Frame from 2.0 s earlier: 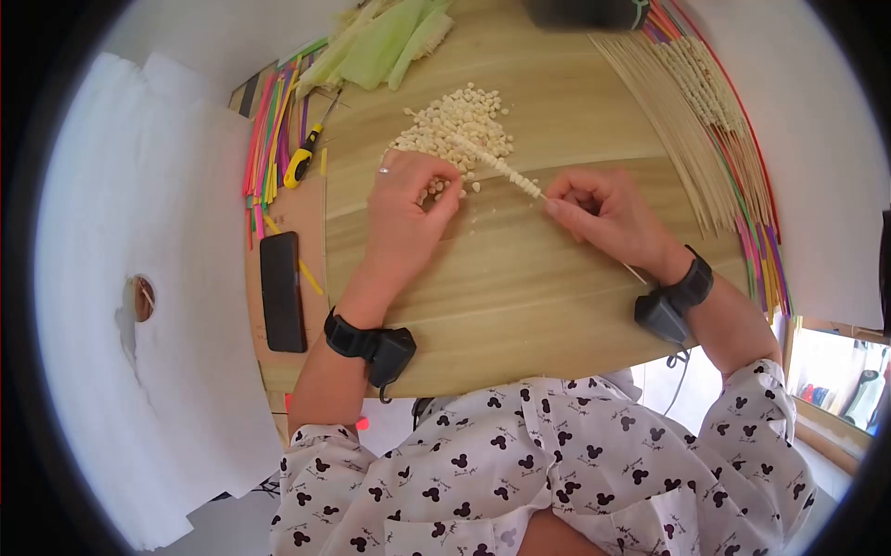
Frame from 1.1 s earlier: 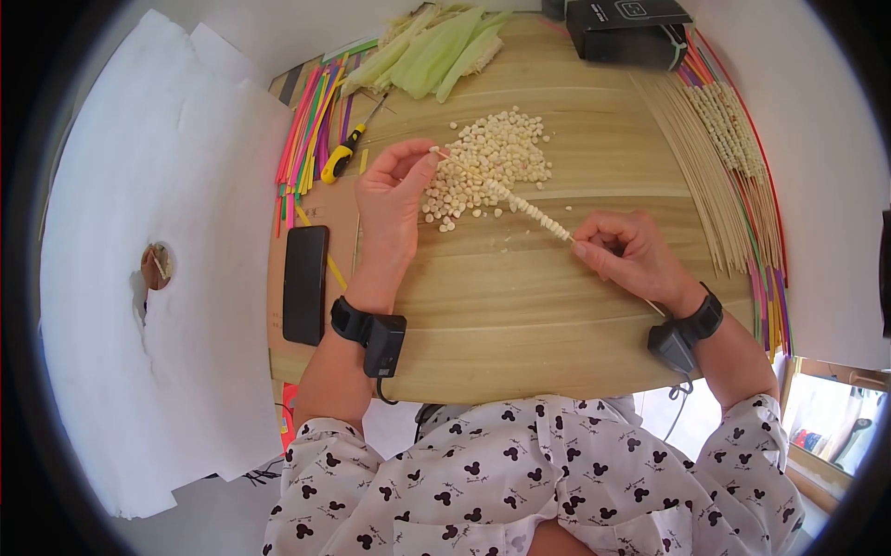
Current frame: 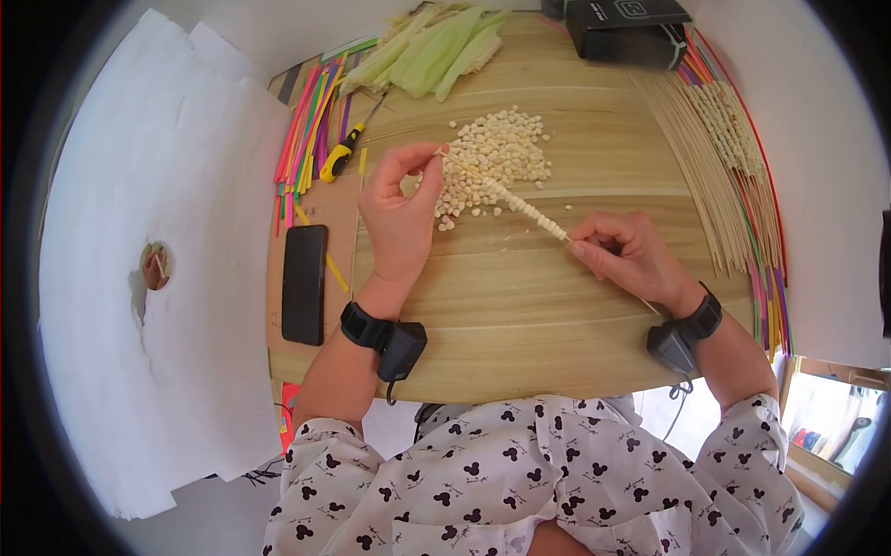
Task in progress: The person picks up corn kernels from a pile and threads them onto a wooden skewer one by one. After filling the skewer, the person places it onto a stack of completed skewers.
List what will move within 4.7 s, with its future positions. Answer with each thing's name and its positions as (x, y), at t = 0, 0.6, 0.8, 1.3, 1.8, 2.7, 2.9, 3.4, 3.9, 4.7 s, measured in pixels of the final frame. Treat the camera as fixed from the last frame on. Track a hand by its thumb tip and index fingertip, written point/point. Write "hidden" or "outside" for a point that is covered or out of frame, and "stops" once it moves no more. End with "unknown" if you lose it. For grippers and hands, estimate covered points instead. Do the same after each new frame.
wooden skewer with corn kernels: (550, 225) (552, 220) (551, 220) (570, 203) (565, 210) (551, 223) stops
pale corn kernel: (440, 152) (490, 171) (491, 172) hidden hidden hidden hidden hidden hidden hidden
pale corn kernel: hidden hidden hidden (516, 202) (476, 171) (437, 152) (437, 152) (437, 153) (442, 156) (489, 174)
left hand: (436, 163)/(434, 149) (479, 184)/(480, 166) (481, 185)/(483, 166) (509, 205)/(510, 195) (479, 185)/(474, 180) (435, 158)/(432, 146) (436, 159)/(433, 146) (434, 164)/(431, 152) (438, 166)/(437, 155) (477, 188)/(479, 173)
right hand: (578, 250)/(580, 254) (580, 247)/(580, 251) (579, 247)/(581, 253) (588, 224)/(592, 234) (587, 238)/(591, 243) (580, 249)/(584, 254) (579, 248)/(584, 254) unknown

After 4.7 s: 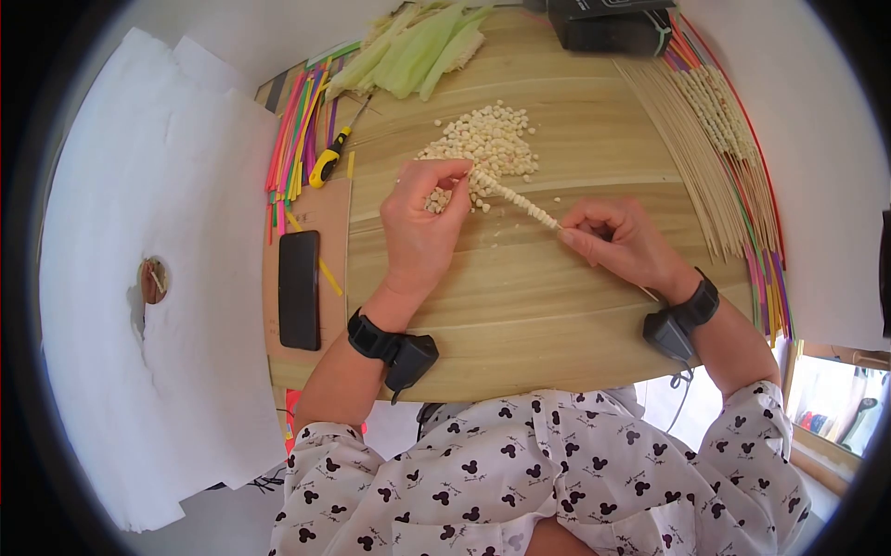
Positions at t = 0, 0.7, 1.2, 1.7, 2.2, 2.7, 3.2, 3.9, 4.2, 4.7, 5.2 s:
wooden skewer with corn kernels: (540, 215) (555, 201) (551, 208) (541, 218) (541, 218) (539, 222) (538, 220) (541, 217) (542, 216) (550, 204) (549, 206)
pale corn kernel: hidden (488, 206) (431, 157) (421, 152) (421, 153) (425, 159) (428, 156) (469, 172) (471, 170) hidden hidden
pale corn kernel: hidden hidden hidden hidden hidden hidden hidden hidden hidden (468, 209) (458, 191)
left hand: (462, 186)/(463, 170) (479, 212)/(476, 203) (436, 169)/(433, 164) (422, 161)/(419, 146) (422, 163)/(418, 149) (420, 169)/(417, 157) (427, 171)/(424, 153) (461, 185)/(466, 162) (460, 185)/(467, 162) (457, 214)/(460, 201) (456, 204)/(460, 194)
right hand: (568, 238)/(571, 244) (577, 222)/(583, 232) (576, 231)/(582, 238) (570, 242)/(578, 249) (570, 243)/(578, 248) (568, 244)/(576, 249) (568, 243)/(574, 248) (568, 240)/(571, 246) (566, 240)/(571, 246) (574, 225)/(580, 235) (574, 230)/(580, 237)

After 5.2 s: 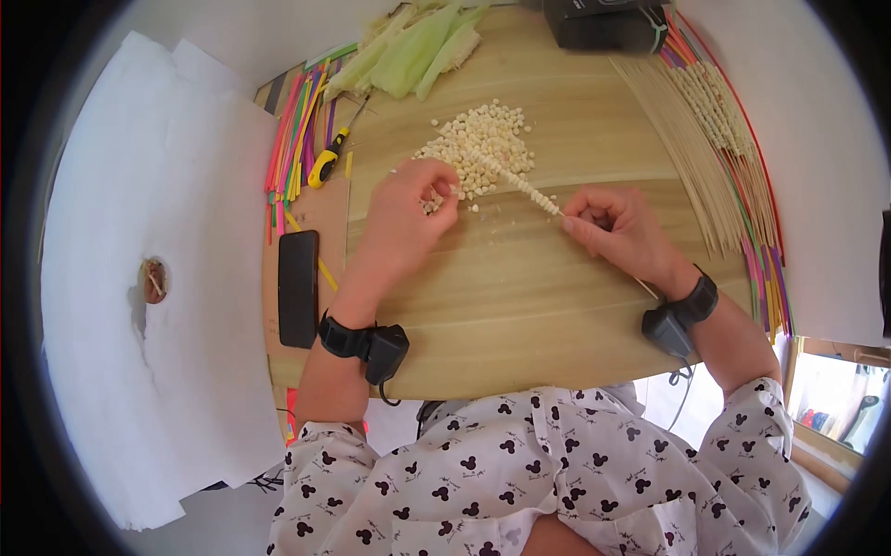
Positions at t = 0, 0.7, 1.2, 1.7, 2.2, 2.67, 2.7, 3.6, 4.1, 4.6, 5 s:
wooden skewer with corn kernels: (544, 203) (536, 215) (537, 216) (534, 218) (534, 216) (534, 213) (534, 213) (545, 198) (539, 216) stops
pale corn kernel: (454, 189) (411, 148) (415, 150) (415, 152) (422, 152) (455, 162) (456, 162) hidden hidden hidden hidden
pale corn kernel: hidden hidden hidden hidden hidden hidden hidden (461, 198) (402, 145) (413, 148) (412, 148)
left hand: (453, 202)/(456, 193) (408, 157)/(406, 141) (415, 159)/(412, 146) (409, 163)/(407, 152) (417, 164)/(415, 151) (447, 177)/(446, 157) (448, 177)/(446, 157) (452, 202)/(453, 190) (395, 152)/(397, 138) (406, 156)/(405, 141) (409, 156)/(406, 143)

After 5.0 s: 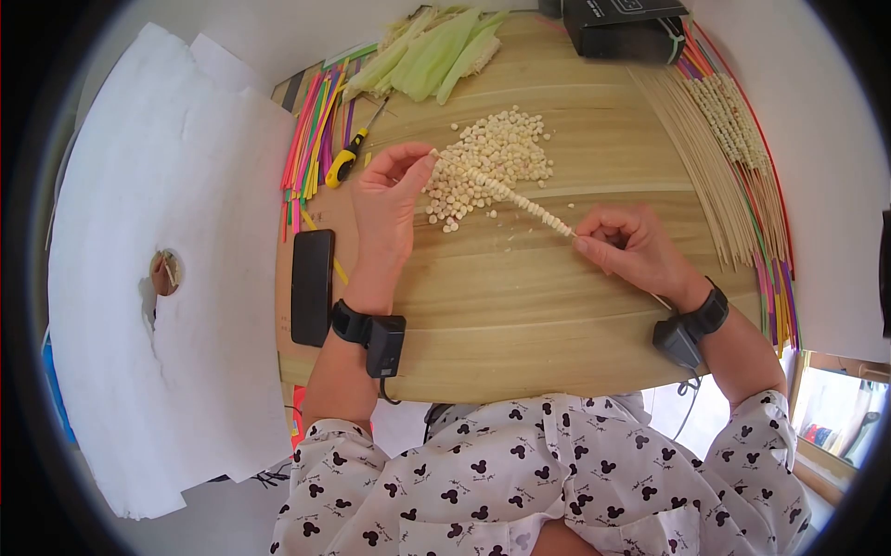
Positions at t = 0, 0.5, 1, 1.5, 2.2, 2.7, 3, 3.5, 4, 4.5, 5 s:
wooden skewer with corn kernels: (555, 222) (553, 224) (554, 225) (555, 221) (553, 223) (553, 220) (554, 219) (564, 206) (564, 208) (562, 213) (554, 222)
pale corn kernel: (433, 152) (431, 151) (433, 153) (433, 149) (436, 150) (458, 160) (469, 163) hidden hidden hidden hidden
pale corn kernel: hidden hidden hidden hidden (492, 213) (492, 213) (492, 213) (492, 213) (498, 212) (449, 162) (422, 146)
left hand: (430, 160)/(427, 146) (427, 164)/(423, 152) (427, 164)/(423, 151) (420, 153)/(420, 143) (431, 160)/(427, 146) (451, 170)/(446, 155) (462, 175)/(459, 159) (456, 177)/(457, 167) (487, 215)/(484, 207) (449, 171)/(451, 165) (415, 153)/(417, 139)

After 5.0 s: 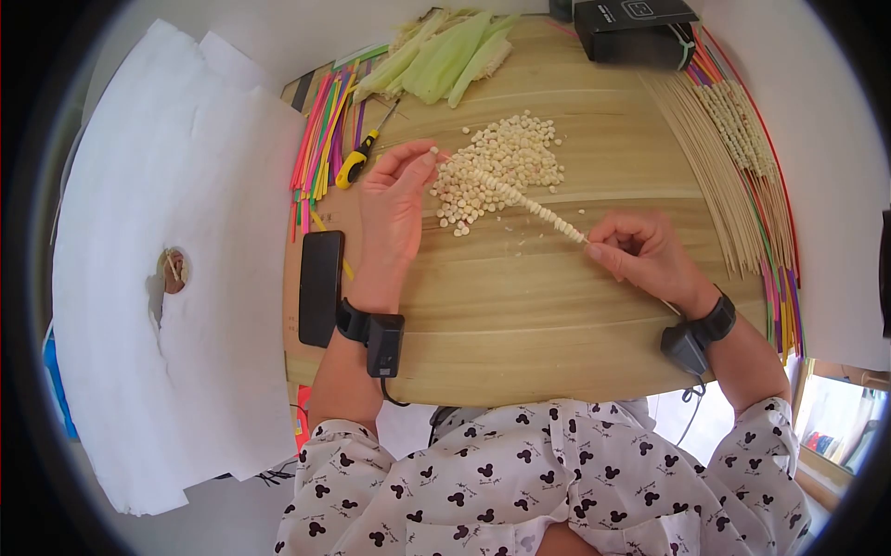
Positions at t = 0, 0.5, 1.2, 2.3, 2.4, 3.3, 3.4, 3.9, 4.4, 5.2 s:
left hand: (428, 156)/(430, 142) (442, 159)/(438, 146) (441, 161)/(434, 148) (437, 163)/(430, 152) (437, 163)/(430, 152) (441, 165)/(434, 153) (436, 162)/(434, 150) (430, 158)/(439, 149) (433, 159)/(445, 152) (440, 163)/(452, 154)

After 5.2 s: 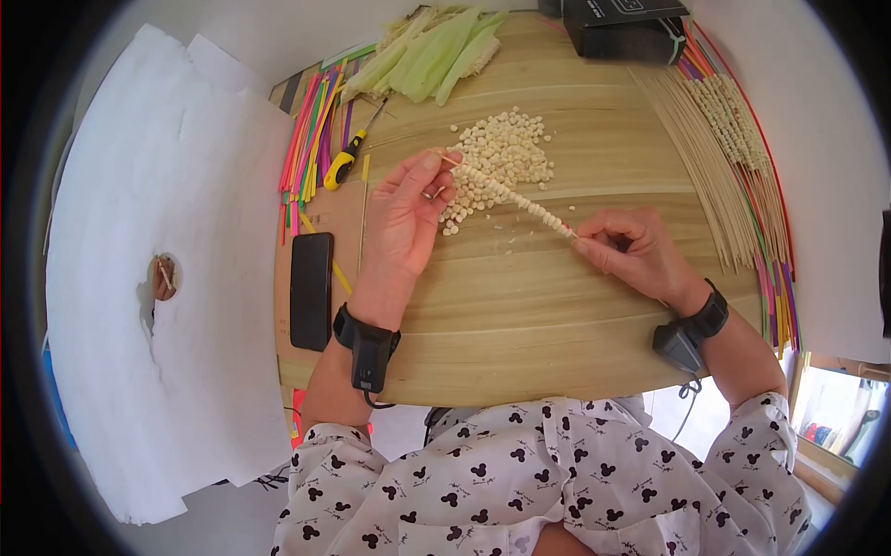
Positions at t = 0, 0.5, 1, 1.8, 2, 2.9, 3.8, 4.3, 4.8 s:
wooden skewer with corn kernels: (554, 222) (554, 221) (554, 219) (566, 207) (567, 208) hidden (565, 209) (564, 210) (557, 222)
pale corn kernel: (439, 153) (462, 162) (459, 160) hidden hidden hidden hidden hidden hidden
pale corn kernel: hidden hidden hidden hidden hidden hidden hidden (488, 212) (423, 150)
left hand: (427, 162)/(439, 152) (450, 171)/(457, 161) (444, 167)/(457, 159) (468, 204)/(470, 195) (479, 209)/(479, 201) (499, 220)/(498, 206) (473, 199)/(472, 192) (479, 216)/(483, 206) (420, 157)/(420, 144)
right hand: (582, 248)/(581, 247) (582, 246)/(581, 245) (584, 244)/(582, 243) (587, 230)/(590, 236) (589, 230)/(591, 236) unknown

